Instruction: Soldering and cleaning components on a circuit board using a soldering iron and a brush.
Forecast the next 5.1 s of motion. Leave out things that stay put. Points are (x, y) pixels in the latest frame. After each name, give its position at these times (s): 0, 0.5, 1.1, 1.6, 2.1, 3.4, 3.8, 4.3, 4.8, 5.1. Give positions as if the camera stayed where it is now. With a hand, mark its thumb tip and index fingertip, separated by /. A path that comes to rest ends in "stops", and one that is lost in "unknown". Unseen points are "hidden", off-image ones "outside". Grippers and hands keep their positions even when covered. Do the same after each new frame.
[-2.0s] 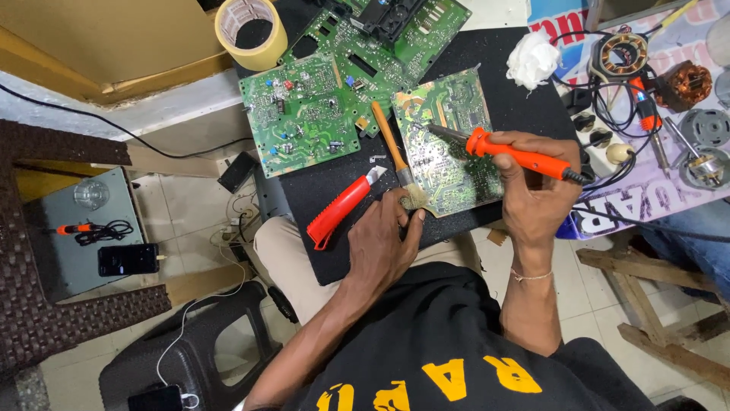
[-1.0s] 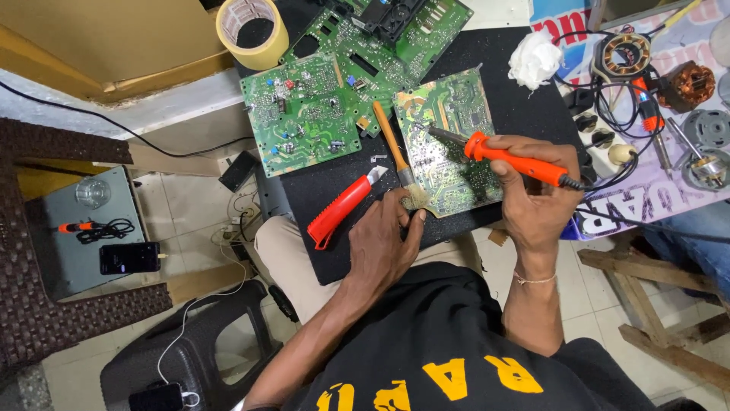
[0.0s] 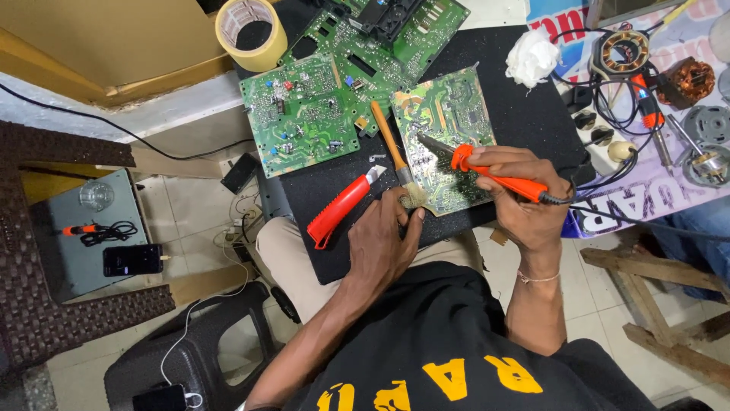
orange-handled soldering iron: (480, 167) (500, 156) (492, 155) (485, 155) (480, 148) (478, 140) (488, 142) (487, 140) (488, 135) (489, 130)
right hand: (473, 174)/(490, 175) (490, 160)/(510, 163) (481, 161)/(502, 161) (476, 161)/(497, 162) (472, 154)/(493, 152) (469, 142)/(486, 146) (488, 145)/(508, 144) (491, 144)/(511, 142) (489, 133)/(509, 129) (492, 124)/(512, 122)

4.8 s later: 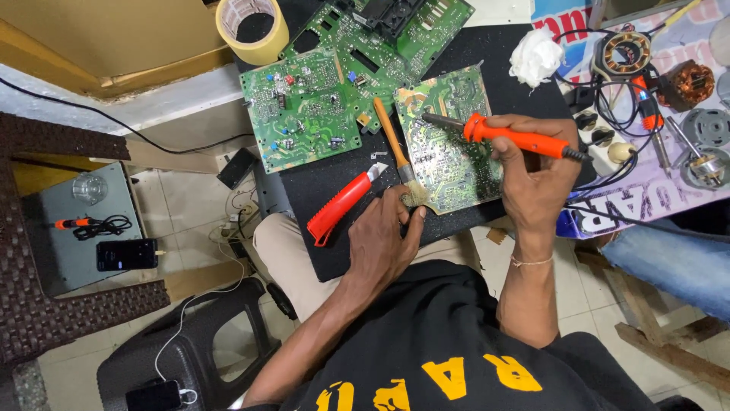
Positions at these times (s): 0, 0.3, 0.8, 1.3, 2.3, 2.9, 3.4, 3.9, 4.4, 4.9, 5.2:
orange-handled soldering iron: (494, 134) (494, 128) (499, 129) (513, 133) (497, 124) (497, 108) (495, 103) (495, 121) (520, 162) (509, 166) (505, 164)
right hand: (495, 132)/(516, 128) (498, 123)/(518, 121) (505, 122)/(524, 121) (527, 131)/(542, 128) (500, 112)/(521, 114) (504, 95)/(521, 97) (500, 87)/(519, 87) (491, 110)/(511, 113) (531, 152)/(547, 151) (518, 153)/(535, 155) (513, 151)/(530, 154)

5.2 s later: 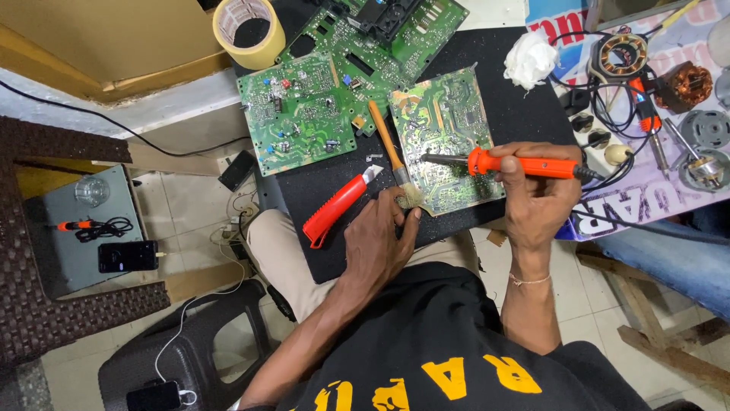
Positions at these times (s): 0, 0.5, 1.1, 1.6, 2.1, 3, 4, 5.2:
orange-handled soldering iron: (498, 164) (500, 164) (496, 165) (491, 168) (487, 173) (488, 165) (479, 167) (481, 170)
right hand: (505, 152)/(523, 154) (510, 153)/(525, 157) (502, 152)/(515, 158) (499, 164)/(519, 161) (483, 178)/(500, 175) (492, 163)/(510, 157) (474, 164)/(497, 160) (476, 170)/(496, 167)

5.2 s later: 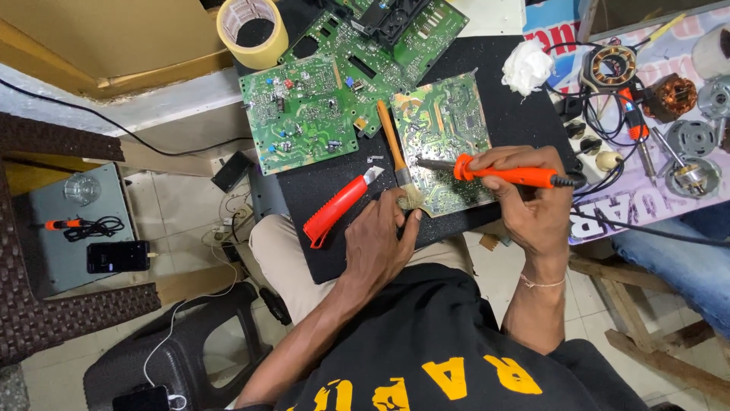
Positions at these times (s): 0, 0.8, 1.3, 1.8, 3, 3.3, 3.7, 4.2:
orange-handled soldering iron: (484, 171) (480, 167) (485, 170) (487, 165) (503, 163) (492, 172) stops
right hand: (478, 171)/(498, 169) (474, 165)/(492, 162) (481, 172)/(498, 168) (486, 163)/(505, 159) (516, 161)/(529, 159) (497, 168)/(513, 167) stops

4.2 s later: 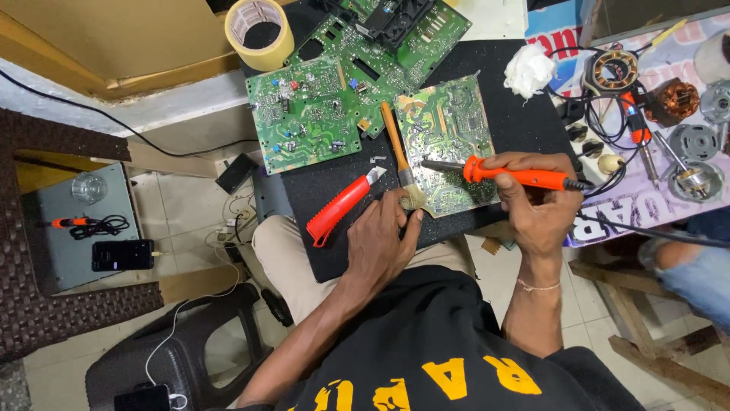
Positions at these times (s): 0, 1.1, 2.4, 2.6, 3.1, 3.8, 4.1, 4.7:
orange-handled soldering iron: (493, 172) (489, 179) (488, 169) (495, 171) (485, 178) (481, 174) (481, 161) (480, 163)
right hand: (499, 167)/(515, 166) (482, 180)/(498, 185) (484, 164)/(506, 164) (496, 166)/(514, 165) (486, 176)/(506, 174) (475, 172)/(494, 171) (478, 155)/(495, 153) (470, 158)/(487, 155)

